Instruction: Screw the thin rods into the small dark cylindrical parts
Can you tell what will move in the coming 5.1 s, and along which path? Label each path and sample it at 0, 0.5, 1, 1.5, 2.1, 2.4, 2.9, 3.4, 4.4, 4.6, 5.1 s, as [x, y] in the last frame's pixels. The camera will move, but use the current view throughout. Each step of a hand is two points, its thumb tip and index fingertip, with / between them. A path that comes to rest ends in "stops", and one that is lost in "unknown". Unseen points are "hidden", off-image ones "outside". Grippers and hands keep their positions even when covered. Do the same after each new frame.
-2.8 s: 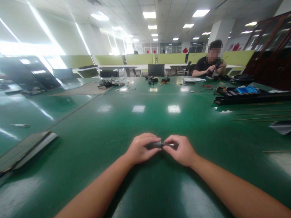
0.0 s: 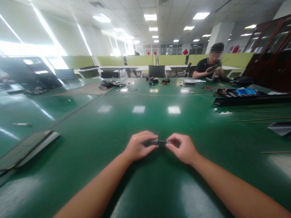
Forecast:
dark cylindrical part with thin rod: [156, 142] [156, 141] [155, 141] [155, 141] [152, 136] [137, 122] [71, 154] [42, 176] [42, 176] [42, 176] [60, 153]
left hand: [157, 146]/[158, 139] [156, 146]/[158, 138] [156, 146]/[157, 138] [155, 146]/[157, 138] [153, 141]/[153, 133] [139, 124]/[136, 119] [83, 152]/[74, 150] [77, 155]/[60, 145] unknown
right hand: [168, 144]/[167, 144] [168, 144]/[167, 144] [168, 144]/[168, 143] [168, 144]/[168, 143] [168, 143]/[168, 142] [168, 140]/[167, 142] [166, 139]/[166, 142] [156, 155]/[153, 150] [158, 165]/[151, 159] stops

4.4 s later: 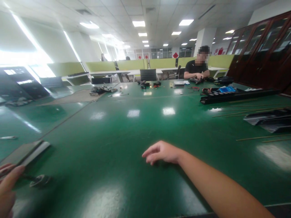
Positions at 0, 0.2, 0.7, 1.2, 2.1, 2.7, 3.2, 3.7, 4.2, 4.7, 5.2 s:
dark cylindrical part with thin rod: [39, 180] [39, 180] [54, 160] [64, 147] [149, 142] stops
right hand: [147, 162]/[142, 157] [147, 161]/[143, 157] [147, 162]/[142, 158] [148, 161]/[144, 156] [157, 147]/[153, 137] [156, 147]/[153, 143] stops

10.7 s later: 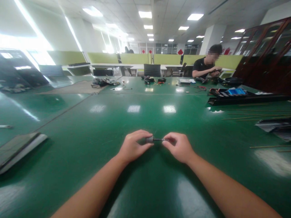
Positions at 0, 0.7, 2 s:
dark cylindrical part with thin rod: [151, 140] [151, 139] [138, 125]
left hand: [153, 144]/[153, 137] [152, 143]/[152, 137] [141, 129]/[139, 123]

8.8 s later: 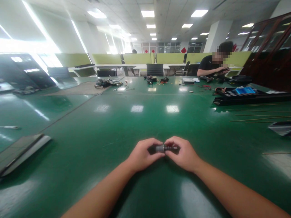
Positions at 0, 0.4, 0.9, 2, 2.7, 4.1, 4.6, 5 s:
dark cylindrical part with thin rod: [161, 148] [161, 149] [161, 149] [160, 148] [160, 148] [158, 145] stops
left hand: [164, 155]/[163, 147] [163, 155]/[163, 146] [163, 154]/[162, 146] [162, 153]/[161, 145] [162, 153]/[161, 145] [159, 151]/[159, 143] [158, 150]/[158, 142] [158, 149]/[157, 141]

